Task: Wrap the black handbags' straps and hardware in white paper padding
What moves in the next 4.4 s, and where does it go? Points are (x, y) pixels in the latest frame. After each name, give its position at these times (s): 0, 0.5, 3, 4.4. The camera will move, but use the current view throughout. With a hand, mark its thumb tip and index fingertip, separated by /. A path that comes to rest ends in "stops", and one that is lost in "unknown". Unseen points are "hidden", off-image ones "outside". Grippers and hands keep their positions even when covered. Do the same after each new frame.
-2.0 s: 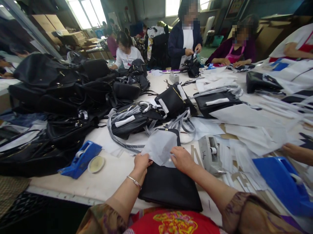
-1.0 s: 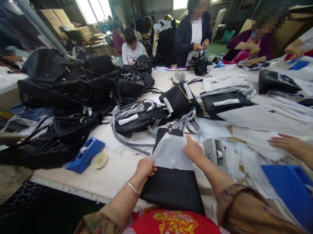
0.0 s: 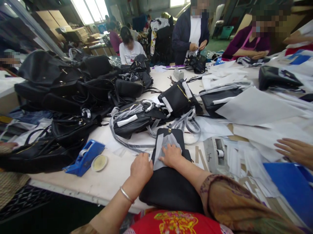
thin white paper sheet: (166, 150) (168, 144) (171, 154) (174, 159)
left hand: (153, 162)/(153, 160) (176, 146)/(176, 143) (174, 153)/(175, 148) (178, 156)/(177, 148)

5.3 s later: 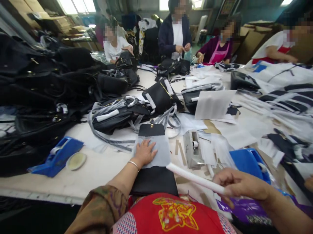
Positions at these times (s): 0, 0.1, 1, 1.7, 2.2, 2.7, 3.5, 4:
black handbag with buckle flap: (154, 166) (154, 166) (154, 166) (152, 165) (149, 171) (149, 171) (148, 171) (151, 171)
thin white paper sheet: (154, 151) (154, 151) (154, 151) (154, 151) (154, 151) (154, 151) (154, 151) (152, 164)
folded white paper strip: (196, 179) (186, 158) (150, 141) hidden hidden hidden hidden hidden
left hand: (156, 150)/(155, 143) (156, 151)/(155, 143) (155, 151)/(148, 140) (155, 150)/(148, 141) (139, 161)/(135, 148) (138, 161)/(134, 162) (136, 157)/(137, 159) (142, 159)/(137, 157)
right hand: (221, 188)/(215, 192) (204, 173)/(199, 176) (158, 142)/(157, 142) (147, 135)/(150, 135) (150, 156)/(148, 155) (149, 154)/(151, 156) (150, 169)/(148, 157) (165, 156)/(167, 156)

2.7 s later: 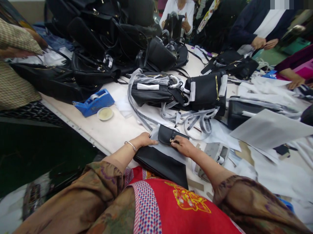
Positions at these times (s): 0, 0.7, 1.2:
thin white paper sheet: (165, 148) (165, 148) (178, 160)
right hand: (172, 143)/(171, 146) (166, 156)/(167, 144) (186, 153)/(185, 154)

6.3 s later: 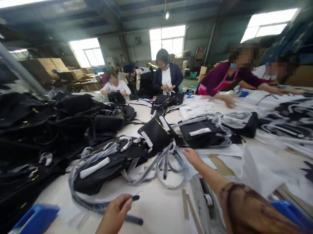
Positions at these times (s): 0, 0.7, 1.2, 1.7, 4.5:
black handbag with gold zipper: (156, 134) (156, 134) hidden hidden (212, 132)
black handbag with gold zipper and wrapped tassel: (105, 168) (105, 168) (105, 168) (105, 168) (144, 186)
paper-wrapped handbag straps: (86, 201) hidden hidden hidden (144, 227)
large white padding sheet: (262, 169) (254, 157) (233, 165) (233, 165) hidden
left hand: (130, 199)/(132, 199) (171, 157)/(171, 157) unknown
right hand: (181, 151)/(179, 150) (235, 165)/(241, 155) (213, 175)/(213, 165) (213, 173)/(212, 163) outside

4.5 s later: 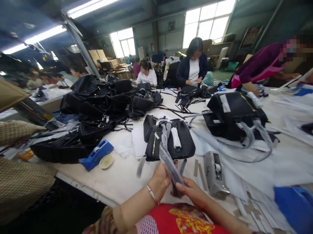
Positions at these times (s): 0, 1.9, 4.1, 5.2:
black handbag with gold zipper and wrapped tassel: (169, 142) (177, 152) (177, 181) (175, 181)
paper-wrapped handbag straps: (168, 159) (178, 124) stops
white padding sheet: hidden hidden (158, 163) (170, 171)
right hand: (177, 185)/(173, 180) (196, 152)/(194, 153) (186, 174)/(187, 165) (178, 168)/(174, 164)

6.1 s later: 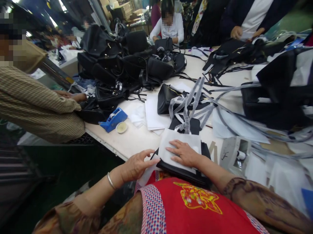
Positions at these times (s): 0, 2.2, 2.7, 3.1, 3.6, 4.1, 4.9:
paper-wrapped handbag straps: (187, 108) (194, 105) (198, 111) (195, 113) (196, 121) (205, 133) (188, 132)
left hand: (148, 166)/(158, 159) (199, 122)/(199, 121) (204, 131)/(208, 120) (206, 122)/(196, 127) (205, 85)/(213, 85) (213, 138)/(213, 144) (192, 133)/(191, 136)
right hand: (172, 159)/(166, 149) (226, 117)/(214, 116) (206, 122)/(206, 125) (221, 109)/(213, 100) (213, 137)/(202, 137) (210, 157)/(197, 158) (194, 174)/(194, 180)

